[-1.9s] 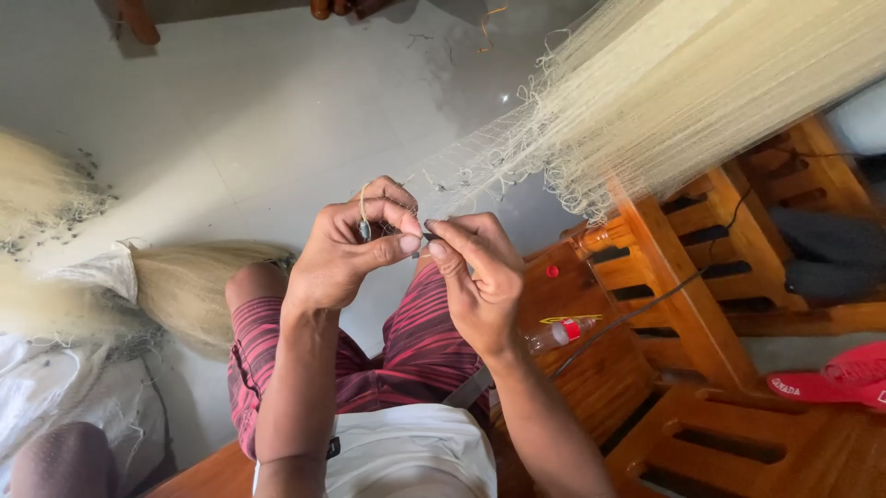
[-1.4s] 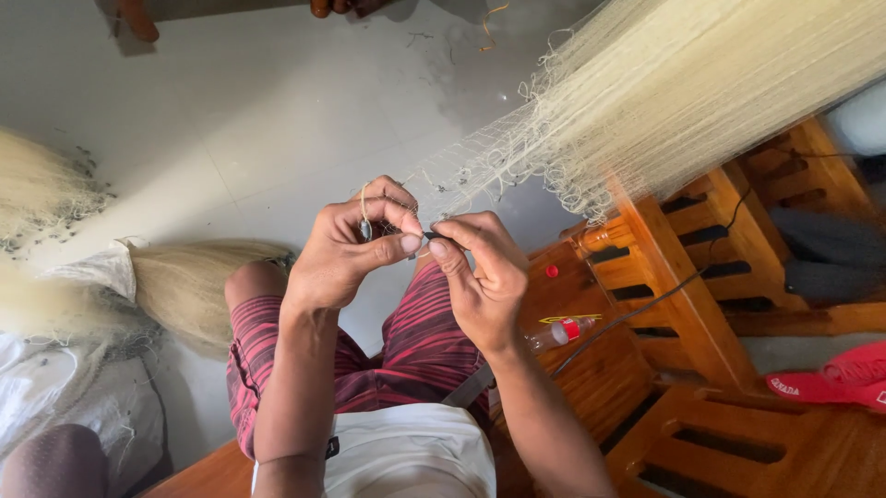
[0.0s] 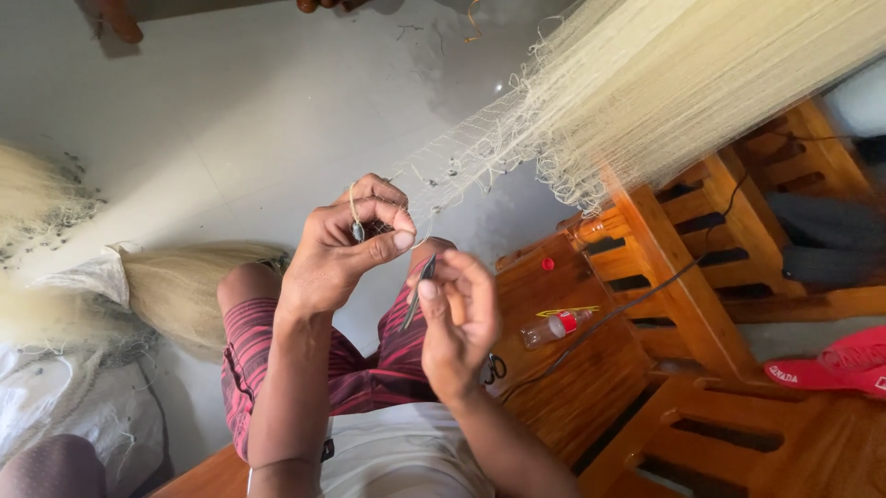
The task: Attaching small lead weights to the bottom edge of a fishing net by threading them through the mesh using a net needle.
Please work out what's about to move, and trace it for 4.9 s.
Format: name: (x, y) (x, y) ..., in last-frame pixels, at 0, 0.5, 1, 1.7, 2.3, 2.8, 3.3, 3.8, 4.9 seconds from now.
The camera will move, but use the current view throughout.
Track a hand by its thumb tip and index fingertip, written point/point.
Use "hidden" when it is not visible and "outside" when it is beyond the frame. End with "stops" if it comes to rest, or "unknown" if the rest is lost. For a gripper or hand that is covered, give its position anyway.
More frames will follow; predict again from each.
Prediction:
dark net needle: (418, 292) (453, 276) (479, 271) (473, 322) (489, 359) (534, 297) (544, 281) (470, 389) (443, 233)
left hand: (412, 237)/(408, 236) (414, 233)/(411, 232) (411, 223)/(406, 227) (408, 227)/(402, 225) (407, 227)/(404, 231) (385, 213)/(394, 212) (389, 232)/(386, 220) (451, 267)/(423, 254) (412, 218)/(404, 217)
right hand: (428, 286)/(446, 255) (458, 274)/(451, 265) (500, 284)/(497, 269) (446, 316)/(444, 308) (459, 354)/(456, 352) (510, 301)/(506, 301) (521, 286)/(517, 285) (416, 364)/(406, 354) (434, 236)/(431, 215)

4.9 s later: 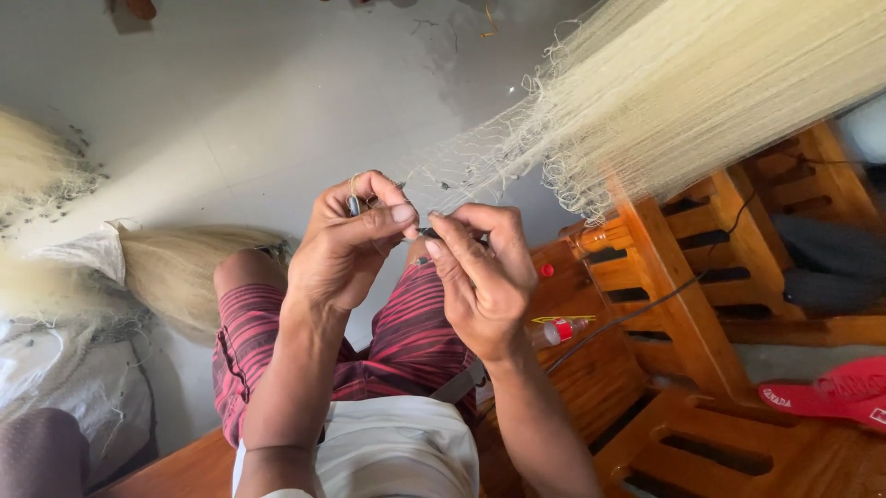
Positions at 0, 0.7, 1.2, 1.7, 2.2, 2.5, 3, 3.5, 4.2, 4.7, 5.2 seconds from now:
dark net needle: (440, 235) (436, 236) (433, 237) (461, 246) (493, 256) (567, 271) (475, 252) (407, 238) (401, 227) (397, 232) (393, 234)
pale fishing net with lead weights: (681, 97) (675, 99) (672, 95) (670, 96) (677, 92) (667, 96) (660, 98) (657, 102) (651, 99) (646, 103) (641, 104)
left hand: (410, 217)/(402, 216) (434, 226)/(418, 220) (434, 226)/(413, 217) (402, 203)/(385, 208) (359, 195)/(345, 202) (356, 190)/(347, 194) (368, 204)/(352, 204) (367, 194)/(357, 202) (373, 199)/(363, 205) (371, 199)/(361, 205) (366, 202)/(360, 209)
right hand: (431, 237)/(429, 216) (424, 235)/(426, 219) (414, 268)/(402, 256) (497, 271)/(485, 258) (494, 265)/(492, 250) (556, 287)/(572, 263) (494, 282)/(482, 254) (423, 236)/(403, 222) (414, 226)/(401, 215) (408, 230)/(399, 219) (405, 234)/(396, 223)

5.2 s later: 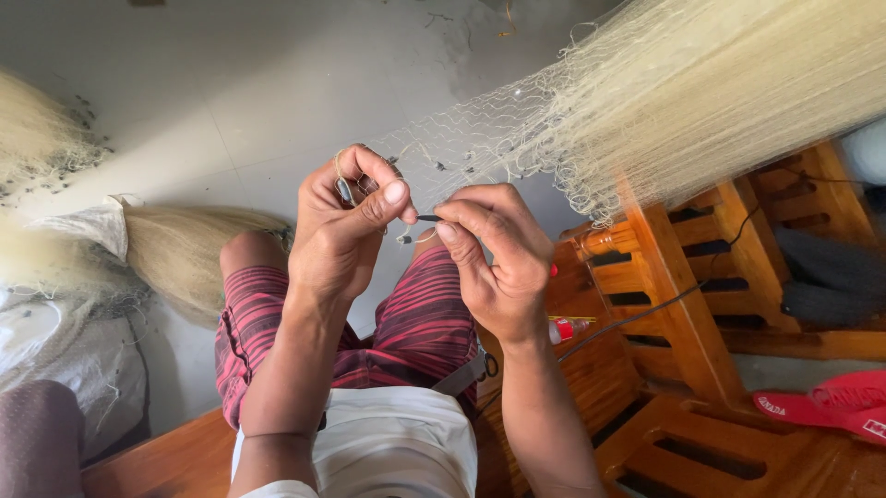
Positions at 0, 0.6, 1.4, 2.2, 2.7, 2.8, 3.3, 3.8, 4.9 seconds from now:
dark net needle: (433, 217) (449, 211) (657, 331) (509, 284) (553, 279) (557, 282) hidden hidden hidden
pale fishing net with lead weights: (689, 102) (691, 103) (704, 100) (694, 103) (692, 104) (692, 104) (712, 104) (743, 105) (760, 105)
left hand: (405, 184)/(396, 192) (417, 191)/(405, 194) (417, 180)/(409, 187) (420, 214)/(408, 206) (417, 217)/(404, 211) (418, 215)/(405, 209) (434, 217)/(413, 216) (443, 266)/(451, 242) (420, 231)/(389, 229)
right hand: (446, 218)/(437, 207) (451, 208)/(454, 198) (644, 357)/(660, 333) (476, 270)/(468, 262) (522, 260)/(516, 253) (525, 261)/(522, 255) (442, 342)/(433, 332) (393, 332)/(383, 327) (465, 314)/(466, 274)

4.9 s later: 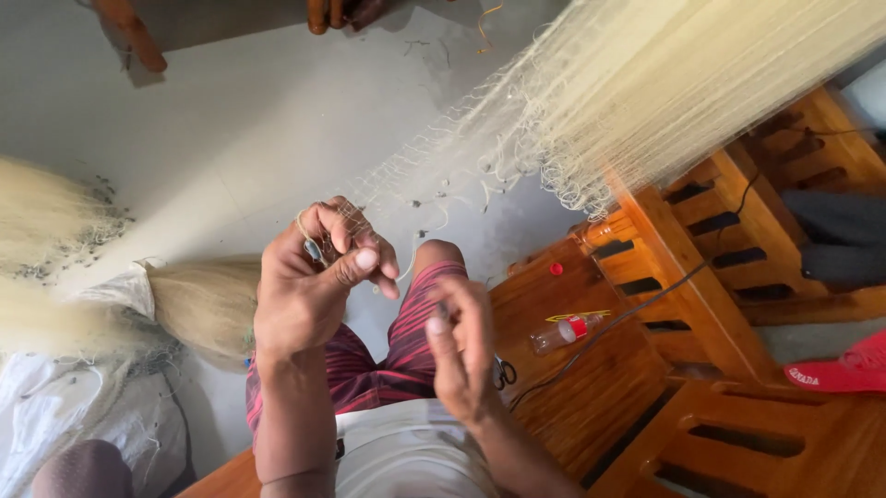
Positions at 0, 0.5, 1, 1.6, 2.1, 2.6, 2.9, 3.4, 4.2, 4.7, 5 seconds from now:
dark net needle: hidden (423, 258) (391, 299) (358, 342) (448, 243) (450, 271) (451, 289) (451, 279) (450, 263) (448, 292) (447, 297)
pale fishing net with lead weights: (662, 86) (647, 84) (643, 81) (646, 78) (672, 69) (676, 72) (670, 68) (645, 61) (656, 66) (650, 79) (654, 84)
left hand: (376, 253)/(347, 255) (382, 274)/(362, 271) (398, 282)/(392, 274) (370, 269)/(359, 267) (430, 256)/(373, 250) (423, 228)/(390, 233) (431, 229)/(386, 242) (411, 235)/(383, 238) (393, 219)/(362, 236) (381, 231)/(349, 239) (377, 237)/(353, 244)
right hand: (438, 323)/(437, 285) (433, 259)/(407, 251) (410, 285)/(389, 295) (329, 420)/(314, 420) (460, 249)/(446, 236) (462, 269)/(446, 259) (451, 287)/(443, 278) (511, 287)/(503, 269) (410, 252)/(410, 252) (411, 285)/(409, 285) (414, 290)/(409, 290)

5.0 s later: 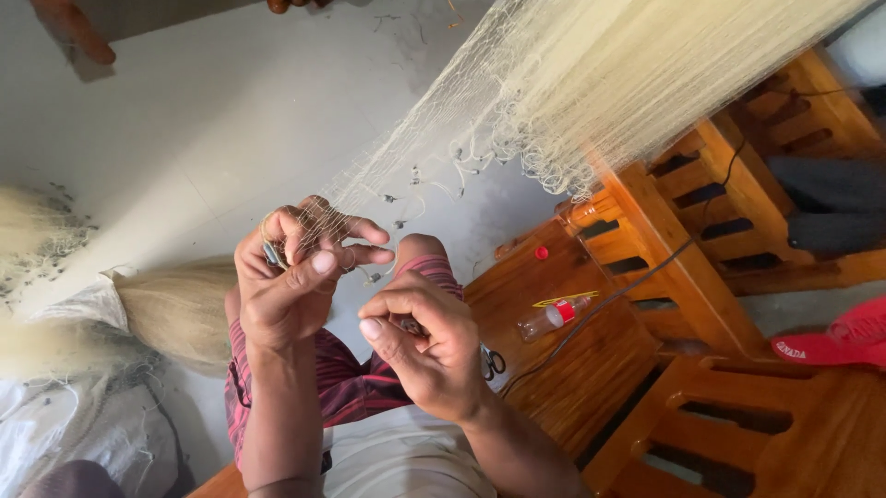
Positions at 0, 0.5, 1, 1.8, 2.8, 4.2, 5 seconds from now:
dark net needle: (407, 324) (404, 339) (450, 338) hidden hidden hidden hidden
pale fishing net with lead weights: (626, 72) (613, 69) (591, 71) (564, 72) (584, 66) (573, 66) (610, 50)
left hand: (328, 259)/(301, 269) (344, 269)/(314, 283) (335, 270)/(304, 284) (361, 289)/(319, 308) (344, 297)/(314, 305) (345, 302)/(317, 306) (370, 288)/(331, 292)
right hand: (369, 321)/(365, 318) (367, 337)/(364, 330) (419, 338)/(416, 324) (359, 351)/(356, 345) (427, 347)/(427, 337) (425, 356)/(425, 350) (391, 373)/(387, 361)

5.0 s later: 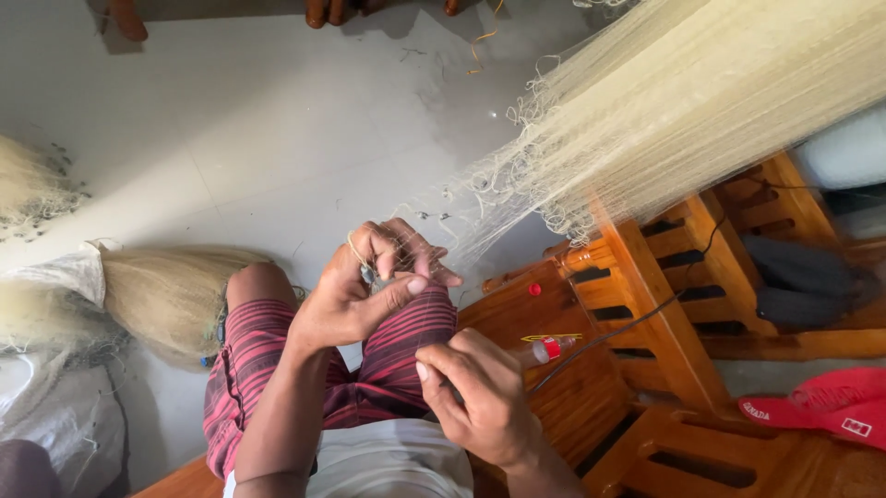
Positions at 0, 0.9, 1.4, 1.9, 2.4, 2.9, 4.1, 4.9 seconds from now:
dark net needle: hidden hidden (478, 249) (449, 269) (456, 266) (453, 260) (456, 275) hidden
pale fishing net with lead weights: (670, 109) (692, 113) (692, 116) (684, 115) (679, 112) (680, 118) stops
left hand: (418, 282)/(384, 279) (435, 280)/(374, 269) (416, 258)/(374, 264) (411, 272)/(366, 265) (430, 279)/(382, 263) (434, 263)/(400, 255) (430, 289)/(380, 266) (424, 269)/(371, 257)
right hand: (426, 364)/(422, 353) (449, 247)/(449, 250) (449, 224)/(453, 213) (476, 275)/(456, 257) (471, 263)/(464, 252) (443, 293)/(442, 275) (467, 276)/(466, 270) (537, 399)/(482, 409)

